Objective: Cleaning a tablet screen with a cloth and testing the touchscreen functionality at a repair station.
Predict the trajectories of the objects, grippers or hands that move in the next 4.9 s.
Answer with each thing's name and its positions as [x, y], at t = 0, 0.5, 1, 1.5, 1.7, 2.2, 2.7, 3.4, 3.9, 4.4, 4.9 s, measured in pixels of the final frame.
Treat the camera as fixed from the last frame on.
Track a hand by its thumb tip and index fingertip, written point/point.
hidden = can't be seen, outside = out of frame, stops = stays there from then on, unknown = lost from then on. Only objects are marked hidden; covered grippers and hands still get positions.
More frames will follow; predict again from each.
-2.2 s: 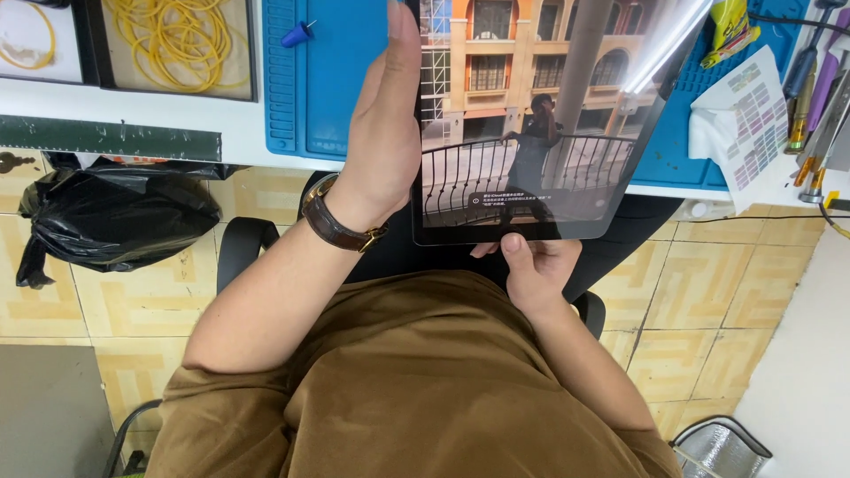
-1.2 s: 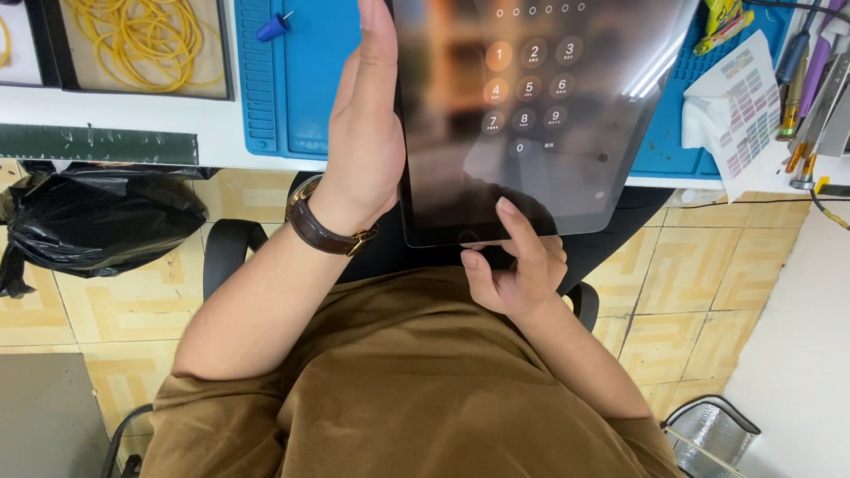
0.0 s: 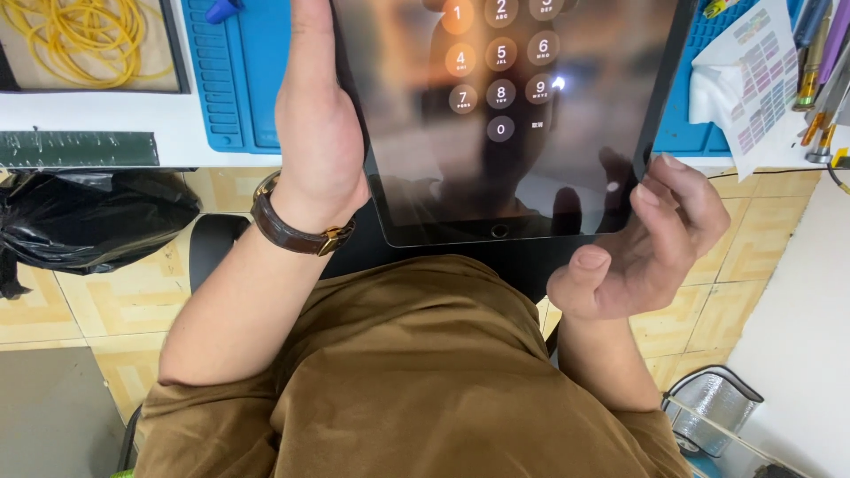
black tablet: [502, 77] [503, 79] [507, 46] [514, 21] [513, 39] [519, 44] [520, 39] [521, 31] [519, 31] [525, 29] [519, 34]
left hand: [308, 2]/outside [322, 56]/outside [341, 66]/outside [338, 66]/[319, 2] [322, 67]/[347, 64] [348, 96]/[313, 26] [320, 55]/outside [304, 13]/outside [307, 21]/[398, 29] [310, 17]/[410, 39] [315, 26]/[374, 54]
right hand: [601, 250]/[643, 192] [577, 246]/[616, 185] [508, 235]/[545, 145] [475, 247]/[510, 157] [485, 253]/[528, 165] [493, 255]/[523, 180] [484, 248]/[528, 163] [496, 243]/[550, 132] [499, 238]/[549, 135] [497, 233]/[565, 134] [476, 226]/[515, 137]

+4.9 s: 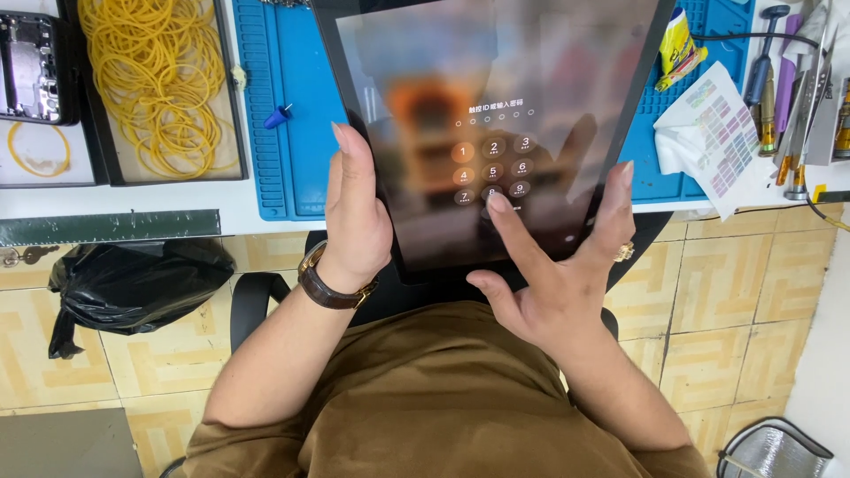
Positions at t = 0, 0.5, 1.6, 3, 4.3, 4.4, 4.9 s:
black tablet: [494, 127] [494, 126] [496, 125] [489, 158] [543, 198] [555, 201] [549, 189]
left hand: [343, 135]/[386, 147] [341, 131]/[387, 160] [344, 127]/[397, 152] [366, 143]/[365, 98] [418, 198]/[452, 160] [426, 198]/[457, 161] [416, 173]/[441, 185]
right hand: [474, 275]/[499, 202] [488, 285]/[525, 195] [496, 275]/[580, 194] [531, 262]/[610, 181] [736, 208]/[773, 132] [765, 196]/[767, 121] [744, 169]/[757, 110]

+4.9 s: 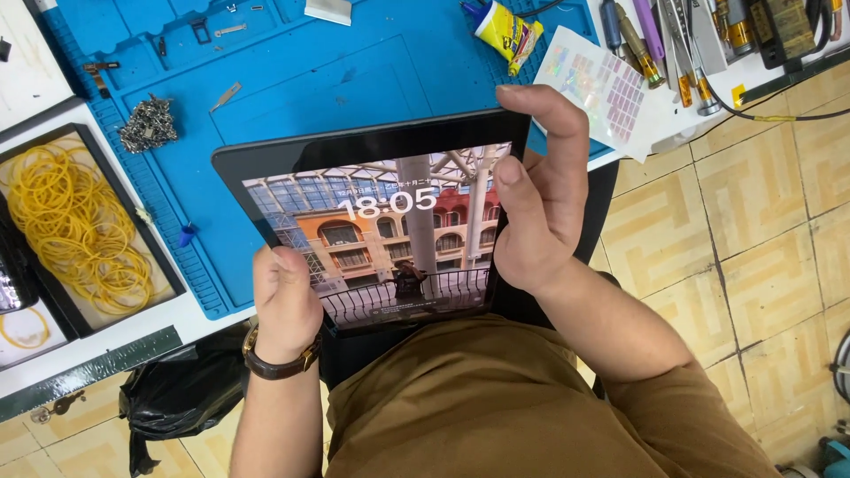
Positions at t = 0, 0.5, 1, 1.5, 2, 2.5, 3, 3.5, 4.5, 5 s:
black tablet: [390, 228] [374, 229] [462, 341] outside [464, 442] [332, 317] [369, 257] [433, 245] [406, 291] [448, 309]
left hand: [283, 252]/[334, 244] [249, 250]/[292, 253] [319, 350]/[365, 300] outside/[373, 457] outside/[327, 422] [171, 385]/[210, 313] [213, 261]/[237, 249] [324, 266]/[303, 221] [325, 334]/[322, 366] [296, 397]/[306, 346]
right hand: [512, 165]/[513, 105] [569, 204]/[552, 136] outside/[846, 456] outside outside [393, 283]/[337, 201] [426, 292]/[488, 129] [522, 217]/[565, 85] [503, 216]/[501, 147] [577, 239]/[583, 178]

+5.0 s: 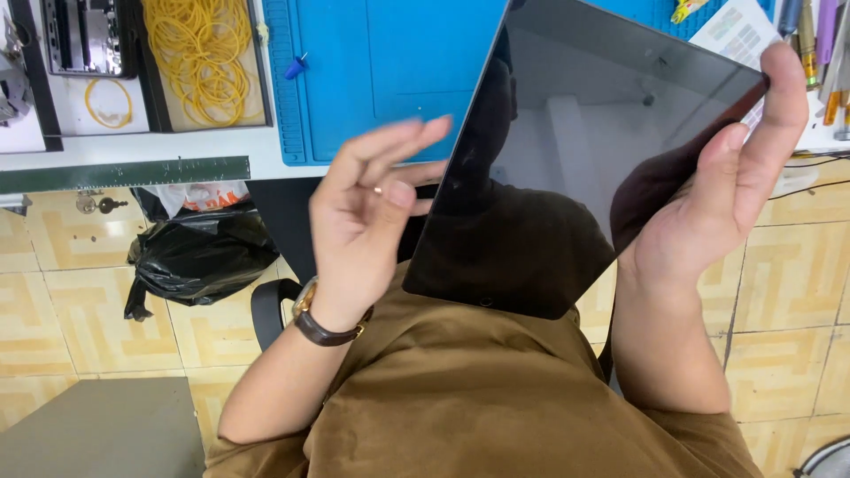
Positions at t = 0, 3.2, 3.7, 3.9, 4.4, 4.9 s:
black tablet: [574, 162] [460, 106] stops
small white cleaning cloth: hidden hidden hidden hidden [522, 110] outside
left hand: [404, 187]/[412, 161] [32, 139]/[104, 151] [154, 104]/[178, 66] [215, 123]/[233, 89] [331, 113]/[323, 54] [331, 88]/[323, 42]

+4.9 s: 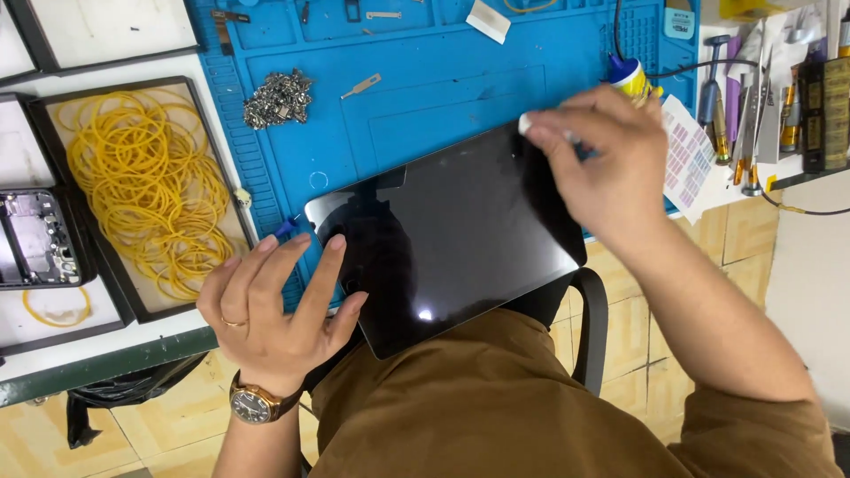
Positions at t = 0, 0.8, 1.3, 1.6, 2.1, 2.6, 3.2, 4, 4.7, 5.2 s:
small white cleaning cloth: [529, 125] [358, 198] [386, 185] [298, 226] [289, 238] [457, 152] [424, 207] [312, 273] [360, 368] [431, 337]
left hand: [364, 298]/[339, 241] [326, 288]/[327, 246] [309, 283]/[313, 270] [285, 315]/[302, 311] [287, 307]/[319, 274] [321, 288]/[323, 251] [322, 293]/[327, 255] [328, 343]/[293, 261] [331, 329]/[298, 245] [330, 326]/[297, 246]
right hand: [529, 127]/[525, 128] [353, 187]/[357, 190] [382, 177]/[380, 178] [315, 201]/[302, 225] [315, 213]/[297, 238] [457, 145]/[456, 144] [425, 205]/[418, 211] [336, 265]/[321, 280] [382, 353]/[359, 369] [447, 319]/[423, 333]

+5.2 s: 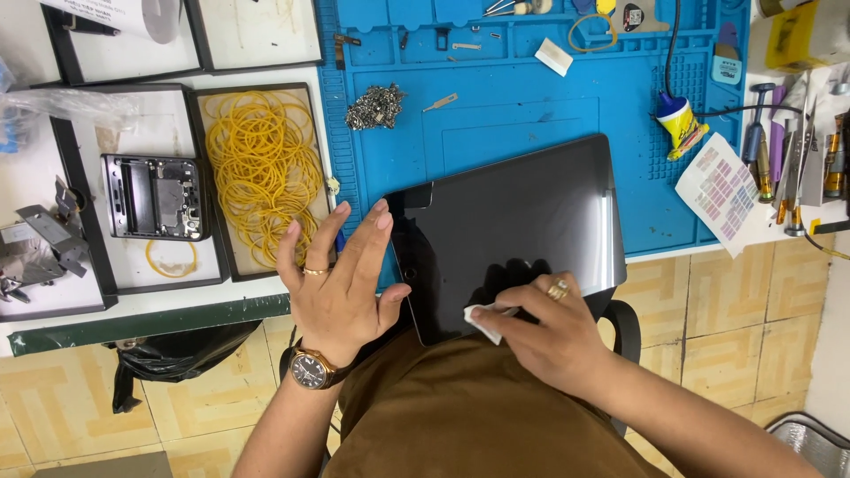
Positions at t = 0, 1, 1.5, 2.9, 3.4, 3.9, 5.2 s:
small white cleaning cloth: [482, 320] [593, 159] [604, 252] [558, 160] [396, 213] [397, 241] [448, 335]
left hand: [405, 289]/[386, 217] [410, 290]/[390, 218] [393, 270]/[391, 212] [385, 263]/[390, 220] [387, 277]/[383, 229] [409, 304]/[388, 227] [402, 291]/[388, 220]
right hand: [497, 307]/[476, 315] [597, 149]/[596, 141] [610, 251]/[615, 240] [561, 153]/[560, 148] [397, 203]/[392, 209] [396, 226]/[393, 235] [471, 324]/[446, 333]

